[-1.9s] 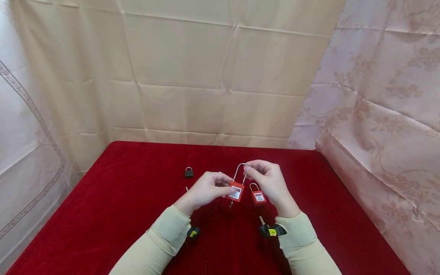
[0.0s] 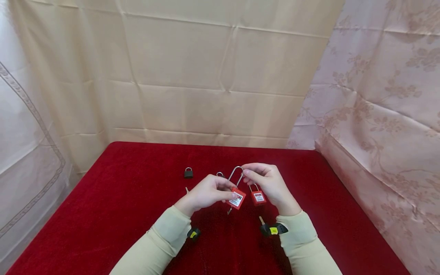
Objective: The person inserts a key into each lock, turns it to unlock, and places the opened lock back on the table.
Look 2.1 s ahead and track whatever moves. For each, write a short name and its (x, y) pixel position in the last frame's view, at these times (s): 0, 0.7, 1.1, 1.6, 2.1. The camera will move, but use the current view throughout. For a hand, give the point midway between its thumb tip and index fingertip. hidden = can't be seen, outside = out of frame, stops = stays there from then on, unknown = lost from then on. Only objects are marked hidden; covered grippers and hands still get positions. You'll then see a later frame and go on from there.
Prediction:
red padlock with key inserted: (236, 196) (235, 193) (231, 188) (218, 180) (201, 175)
left hand: (237, 193) (236, 190) (233, 184) (219, 176) (201, 172)
right hand: (244, 171) (246, 166) (247, 164) (239, 163) (226, 163)

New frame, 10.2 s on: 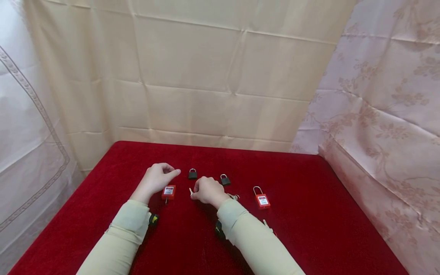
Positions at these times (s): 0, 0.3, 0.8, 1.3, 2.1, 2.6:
small silver key: (191, 192) (192, 192) (191, 192) (192, 189) (206, 179) (219, 173)
left hand: (178, 171) (178, 172) (178, 172) (179, 172) (187, 172) (193, 172)
right hand: (194, 196) (194, 196) (194, 197) (195, 195) (206, 185) (219, 180)

